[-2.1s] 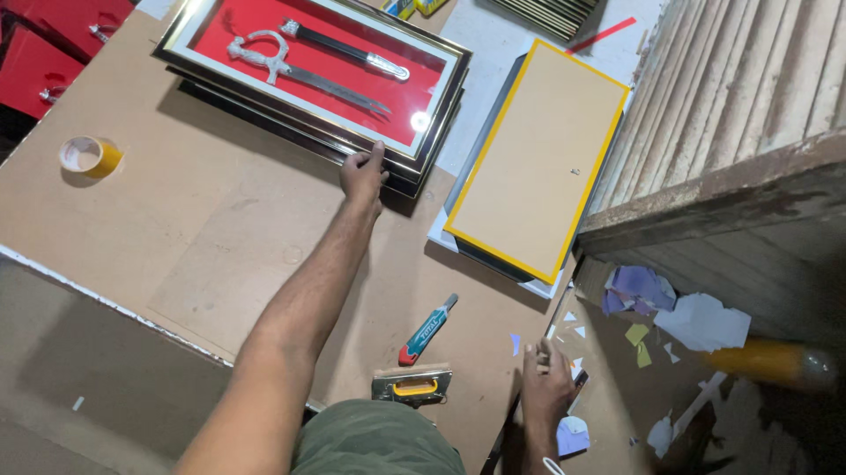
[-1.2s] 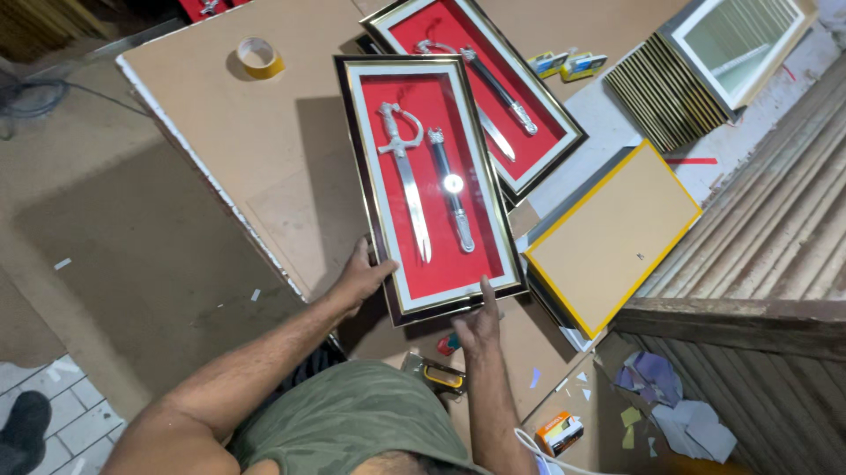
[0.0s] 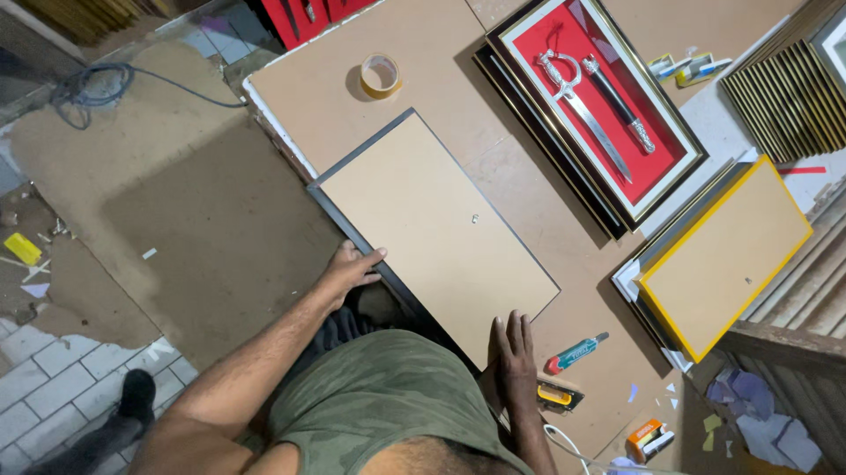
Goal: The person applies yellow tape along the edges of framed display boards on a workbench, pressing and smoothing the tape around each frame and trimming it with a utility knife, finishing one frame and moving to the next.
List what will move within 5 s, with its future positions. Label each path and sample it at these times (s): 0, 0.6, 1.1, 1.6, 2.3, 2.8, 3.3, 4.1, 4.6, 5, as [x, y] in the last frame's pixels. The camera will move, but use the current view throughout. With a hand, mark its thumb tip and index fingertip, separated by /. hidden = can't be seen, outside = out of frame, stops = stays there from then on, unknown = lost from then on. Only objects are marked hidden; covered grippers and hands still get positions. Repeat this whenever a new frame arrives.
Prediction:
yellow tape roll: [381, 77] [385, 122] [389, 161] [448, 318] [440, 378] [424, 382] [426, 372] stops
left hand: [384, 248]/[373, 241] [402, 76]/[401, 42] [401, 157]/[391, 141] [460, 340]/[456, 315] [478, 392]/[466, 374] [451, 385]/[448, 370] [457, 366]/[447, 363] stops
right hand: [507, 352]/[498, 318] [490, 356]/[484, 318] [468, 350]/[471, 313] [453, 325]/[461, 303] [553, 327]/[552, 327] [551, 304]/[551, 303] [547, 293]/[547, 293] [545, 291]/[547, 291] [477, 405]/[466, 362] [586, 327]/[616, 319]

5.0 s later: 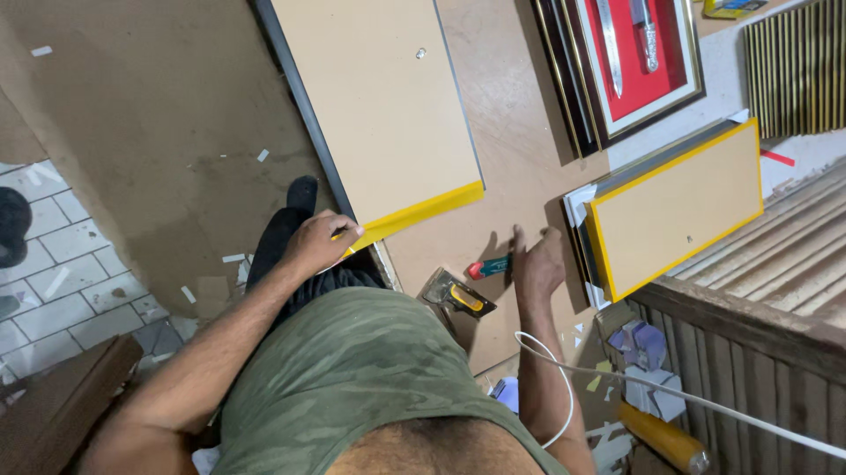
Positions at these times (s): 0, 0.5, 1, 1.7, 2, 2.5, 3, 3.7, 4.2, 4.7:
yellow tape roll: [337, 243] [342, 238] [337, 235] [319, 202] [349, 184] [350, 189] [352, 193] [385, 212] [375, 178] outside
teal and red utility knife: [498, 265] [441, 232] [374, 247] [400, 128] stops
left hand: [361, 228]/[354, 228] [357, 231]/[353, 231] [349, 228]/[350, 229] [349, 214]/[335, 189] [388, 231]/[378, 192] [371, 232]/[377, 201] [369, 235]/[379, 200] [397, 227]/[402, 195] [372, 194]/[415, 174] [244, 34]/[253, 24]
right hand: [514, 232]/[546, 231] [427, 241]/[435, 228] [362, 259]/[373, 243] [386, 208]/[374, 184] [403, 221]/[384, 199] [409, 217]/[402, 191] [541, 154]/[551, 135] [428, 234]/[468, 210] [382, 191]/[403, 182] [359, 269]/[359, 272]

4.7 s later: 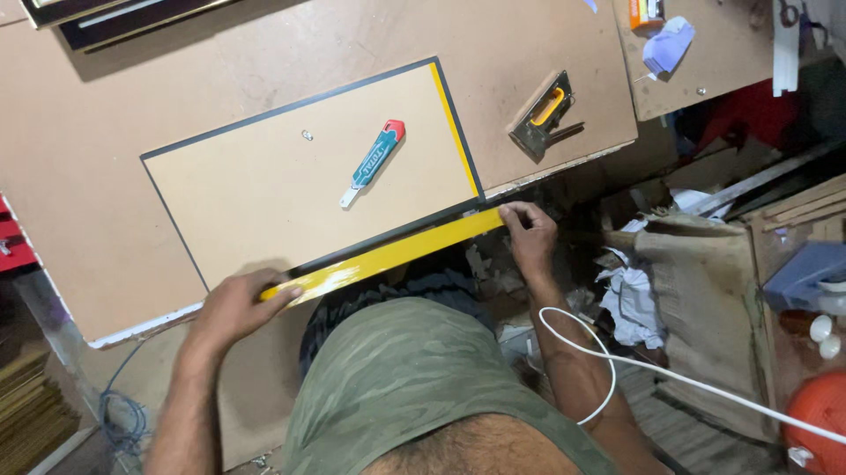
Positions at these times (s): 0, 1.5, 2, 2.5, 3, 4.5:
yellow tape roll: [264, 293] [253, 286] [252, 287] [253, 287] [253, 286] [174, 337]
left hand: [300, 292]/[288, 282] [273, 280]/[262, 285] [272, 280]/[262, 285] [271, 280]/[261, 288] [272, 279]/[261, 287] [198, 342]/[204, 319]
right hand: [499, 206]/[501, 206] [473, 200]/[485, 179] [481, 197]/[490, 176] [475, 190]/[482, 170] [472, 191]/[479, 170] [439, 242]/[437, 198]

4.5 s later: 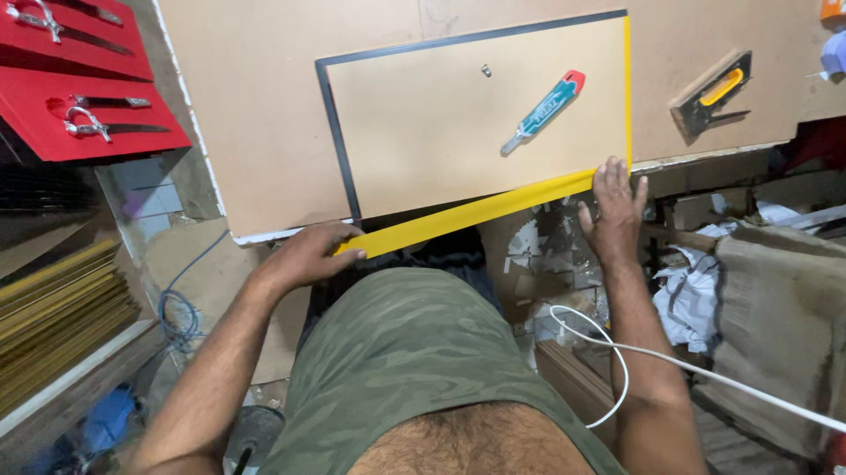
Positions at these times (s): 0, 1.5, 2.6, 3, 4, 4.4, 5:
yellow tape roll: [338, 245] [341, 219] [345, 222] [321, 216] [343, 174] [357, 176] [365, 178]
teal and red utility knife: [546, 111] [546, 111] [379, 228] [422, 164] [433, 113] stops
left hand: [363, 255]/[362, 235] [355, 214]/[353, 219] [358, 212]/[358, 212] [335, 219]/[330, 201] [382, 213]/[373, 180] [396, 216]/[388, 176] [410, 213]/[391, 176]
right hand: [580, 206]/[599, 160] [365, 259]/[358, 225] [364, 246]/[374, 239] [402, 185]/[412, 161] [499, 187]/[470, 171] [603, 167]/[578, 153] [476, 195]/[458, 174]

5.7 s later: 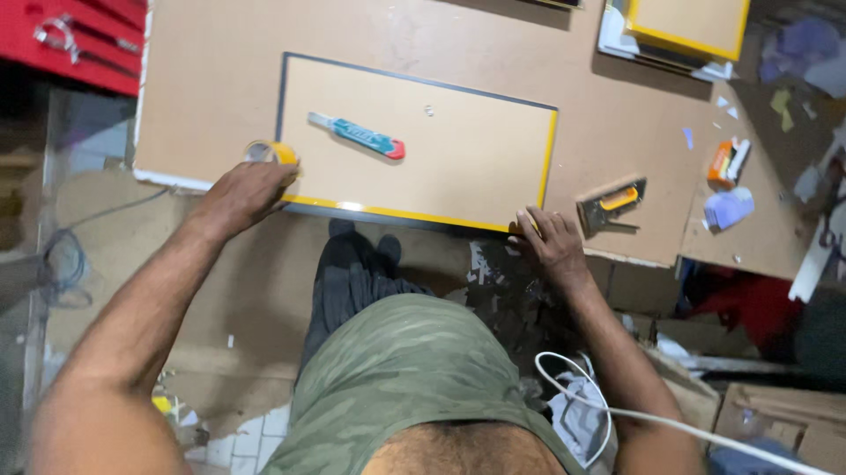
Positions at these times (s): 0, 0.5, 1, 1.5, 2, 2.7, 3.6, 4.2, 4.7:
yellow tape roll: [271, 158] [258, 155] [221, 240] [252, 175] [278, 218] [275, 199] [279, 201] [266, 203] [269, 204]
teal and red utility knife: [361, 136] [361, 136] [361, 136] [361, 136] [361, 136] [361, 136] [361, 136] [324, 163] [315, 192]
left hand: [290, 198]/[298, 166] [288, 166]/[291, 139] [235, 226]/[211, 221] [262, 169]/[241, 157] [290, 202]/[277, 203] [285, 184]/[280, 185] [283, 183]/[287, 191] [277, 178]/[268, 182] [277, 180]/[271, 180]
right hand: [516, 238]/[521, 212] [343, 203]/[321, 177] [245, 191]/[246, 177] [266, 160]/[272, 154] [285, 44]/[299, 47] [270, 34]/[281, 34] [278, 160]/[230, 114] [321, 177]/[315, 156] [325, 201]/[293, 179]

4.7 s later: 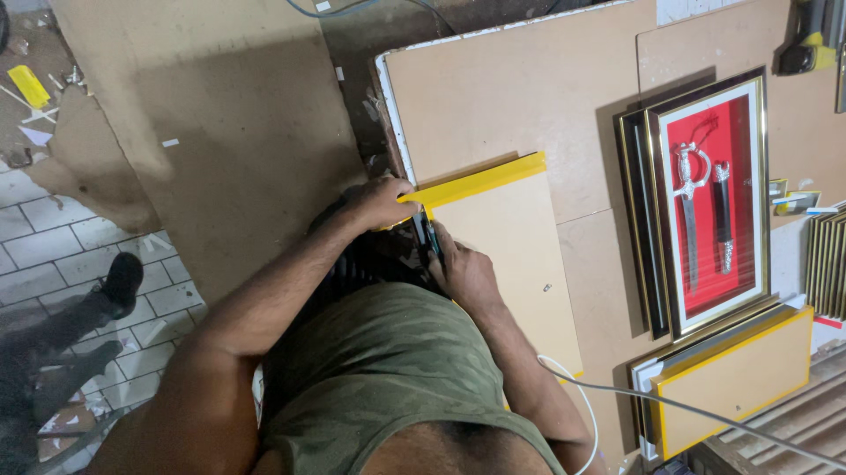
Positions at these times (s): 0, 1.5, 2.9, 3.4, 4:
yellow tape roll: [399, 203] [413, 193] [526, 289] [528, 203] [531, 212]
teal and red utility knife: [432, 241] [497, 285] stops
left hand: [428, 205]/[420, 193] [439, 200]/[418, 172] [527, 313]/[537, 300] [526, 226]/[527, 206] [528, 226]/[529, 211]
right hand: [431, 258]/[437, 221] [526, 170]/[522, 158] [530, 314]/[532, 315] [577, 392]/[574, 393] [593, 380]/[589, 384]

